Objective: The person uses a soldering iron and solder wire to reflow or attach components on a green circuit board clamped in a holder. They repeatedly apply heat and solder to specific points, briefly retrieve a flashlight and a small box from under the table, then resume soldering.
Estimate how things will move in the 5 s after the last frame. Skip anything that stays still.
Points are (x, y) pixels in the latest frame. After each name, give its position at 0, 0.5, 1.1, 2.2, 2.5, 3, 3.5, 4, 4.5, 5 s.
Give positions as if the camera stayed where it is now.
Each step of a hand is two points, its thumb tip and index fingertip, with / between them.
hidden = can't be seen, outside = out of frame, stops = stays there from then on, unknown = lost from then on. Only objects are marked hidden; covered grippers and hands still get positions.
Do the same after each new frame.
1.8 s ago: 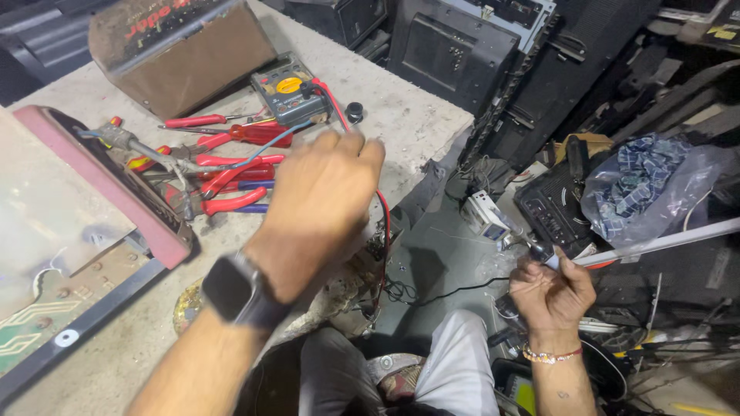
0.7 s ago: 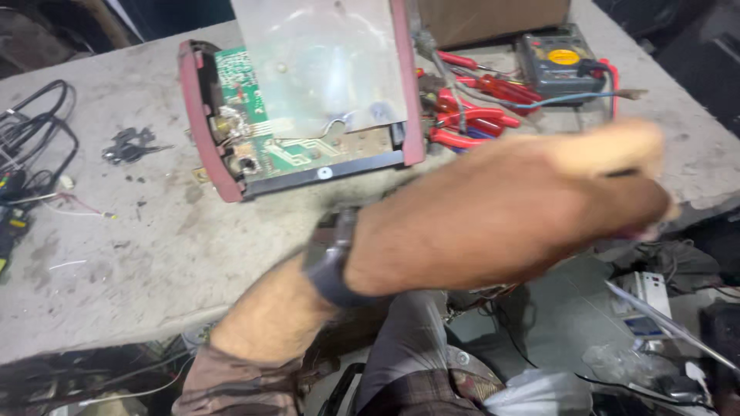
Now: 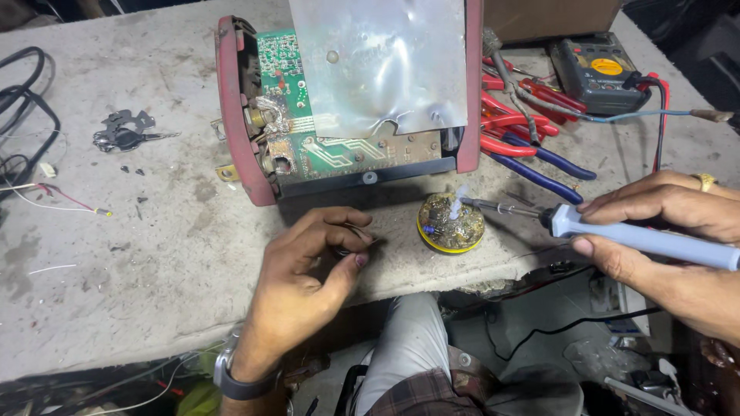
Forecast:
soldering iron with light blue handle: (557, 220) (688, 267) (623, 260) (492, 212) (447, 199) (418, 200) (416, 201) (414, 204) (408, 202) (398, 206)
small dark coil of solder wire: (345, 248) (391, 252) hidden hidden hidden hidden hidden hidden hidden hidden
left hand: (356, 260)/(356, 248) (390, 262)/(396, 251) (506, 342)/(503, 326) (234, 155)/(217, 153) (243, 172)/(222, 172) (249, 181)/(229, 173) (255, 184)/(235, 176) (264, 185)/(242, 180) (261, 177)/(251, 179) (263, 180)/(255, 183)
right hand: (576, 242)/(583, 218) (664, 298)/(684, 282) (575, 293)/(583, 282) (505, 219)/(521, 200) (480, 222)/(489, 216) (437, 235)/(441, 216) (437, 230)/(440, 210) (435, 231)/(436, 213) (429, 232)/(431, 209) (417, 240)/(420, 211)

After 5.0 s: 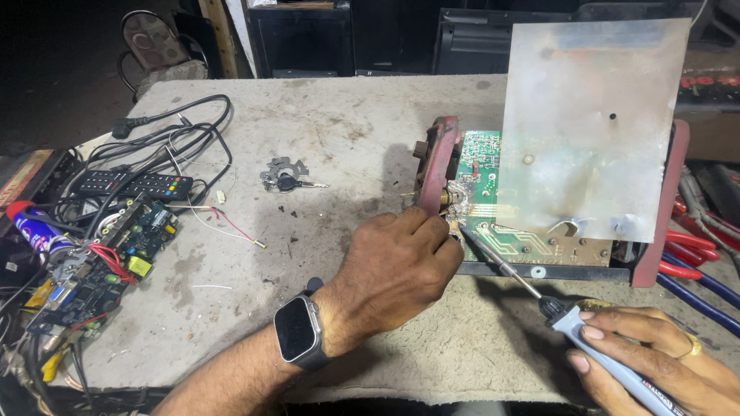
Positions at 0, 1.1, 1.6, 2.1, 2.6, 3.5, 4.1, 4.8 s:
soldering iron with light blue handle: (554, 310) (560, 320) (561, 322) (554, 325) (560, 325) (550, 319) (557, 320) (560, 321)
left hand: (436, 261)/(428, 262) (404, 227)/(394, 222) (408, 227)/(398, 222) (416, 227)/(409, 211) (423, 243)/(426, 220) (425, 247)/(427, 223) (422, 260)/(426, 232) (432, 266)/(438, 231)
right hand: (572, 351)/(586, 324) (580, 362)/(589, 340) (580, 365)/(595, 347) (574, 369)/(587, 354) (576, 365)/(591, 348) (571, 366)/(584, 345) (573, 360)/(588, 343) (574, 357)/(593, 341)

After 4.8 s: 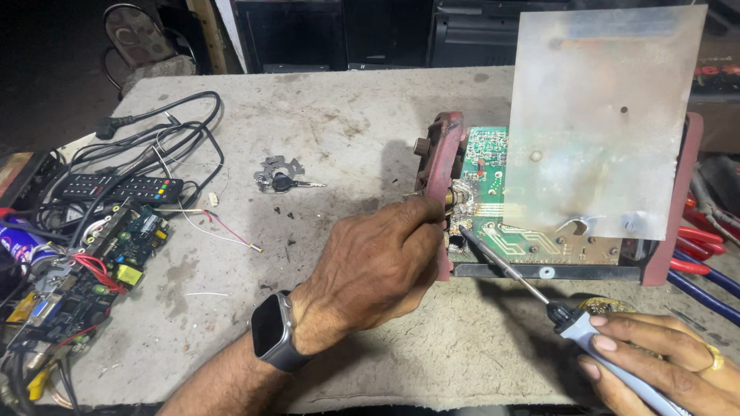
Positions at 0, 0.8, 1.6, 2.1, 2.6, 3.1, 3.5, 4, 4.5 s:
soldering iron with light blue handle: (561, 315) (561, 303) (555, 299) (553, 304) (559, 313) (559, 318) (556, 318) (557, 318) (568, 313)
left hand: (431, 263)/(438, 227) (437, 253)/(435, 244) (451, 243)/(441, 243) (470, 293)/(466, 286) unknown
right hand: (576, 352)/(595, 336) (583, 342)/(597, 315) (582, 337)/(596, 312) (579, 344)/(593, 322) (579, 358)/(596, 336) (577, 364)/(594, 345) (579, 363)/(596, 348) (579, 364)/(593, 346) (587, 356)/(604, 339)

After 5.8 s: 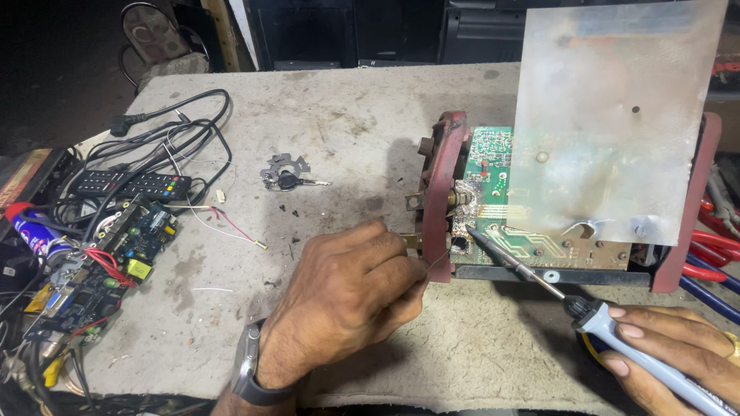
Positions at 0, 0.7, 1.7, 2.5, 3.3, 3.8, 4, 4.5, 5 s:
small dark coil of solder wire: (428, 269) (433, 263) hidden hidden hidden hidden hidden (430, 232) (426, 233)
left hand: (418, 288)/(412, 276) (424, 296)/(419, 277) (432, 295)/(423, 283) (442, 287)/(433, 273) (450, 269)/(434, 265) (453, 253)/(440, 258) (455, 251)/(442, 254) (425, 245)/(410, 246) (422, 247)/(408, 245)
right hand: (609, 356)/(625, 327) (611, 347)/(628, 321) (605, 345)/(624, 318) (604, 344)/(617, 315) (600, 340)/(614, 312) (594, 342)/(611, 318) (597, 338)/(613, 313) (599, 355)/(613, 333) (600, 358)/(611, 335)

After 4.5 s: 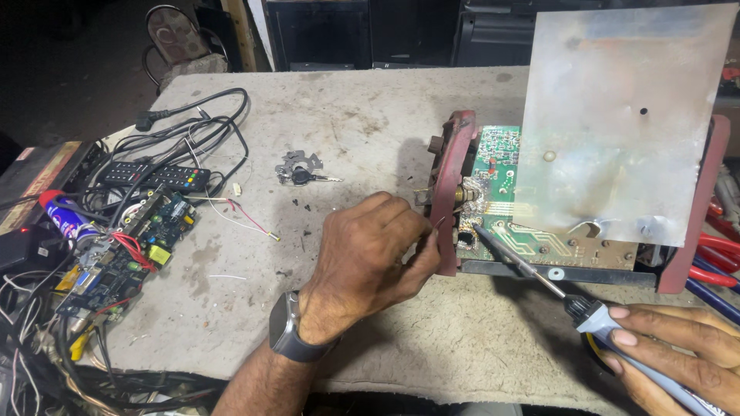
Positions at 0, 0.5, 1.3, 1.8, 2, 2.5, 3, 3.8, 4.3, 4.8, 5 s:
small dark coil of solder wire: (437, 226) (434, 227) (432, 228) (430, 227) (430, 227) (432, 228) (431, 230) (447, 229) (455, 231) (462, 237) (463, 237)
left hand: (432, 239)/(418, 239) (429, 240)/(416, 238) (427, 242)/(416, 238) (426, 242)/(410, 241) (425, 242)/(410, 240) (424, 242)/(411, 241) (416, 243)/(411, 232) (434, 246)/(436, 225) (438, 252)/(444, 232) (448, 265)/(454, 242) (445, 267)/(455, 241)
right hand: (604, 355)/(618, 333) (605, 358)/(616, 335) (601, 360)/(610, 337) (602, 361)/(612, 338) (595, 359)/(606, 337) (601, 360)/(610, 341) (603, 365)/(612, 344) (598, 368)/(607, 345) (605, 368)/(619, 346) (609, 363)/(624, 339) (610, 367)/(624, 342)

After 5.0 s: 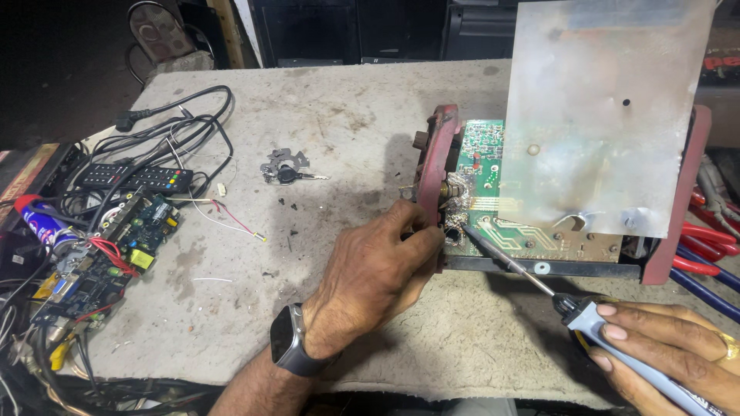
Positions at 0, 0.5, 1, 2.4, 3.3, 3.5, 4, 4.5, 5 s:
soldering iron with light blue handle: (568, 307) (566, 311) (568, 309) (579, 302) (578, 298) (579, 295) (580, 296) (578, 292) (618, 281)
small dark coil of solder wire: (447, 231) (448, 233) (451, 235) hidden hidden hidden hidden hidden (425, 213)
left hand: (430, 261)/(439, 236) (436, 258)/(440, 241) (438, 264)/(443, 246) (445, 271)/(447, 248) (444, 256)/(448, 240) (444, 260)/(451, 242) (445, 261)/(452, 243) (450, 254)/(451, 242) (427, 219)/(419, 208)
right hand: (596, 356)/(608, 331) (594, 355)/(606, 330) (595, 354)/(611, 329) (615, 344)/(626, 315) (612, 343)/(624, 310) (615, 339)/(624, 309) (614, 339)/(625, 310) (614, 337)/(624, 308) (661, 317)/(667, 293)

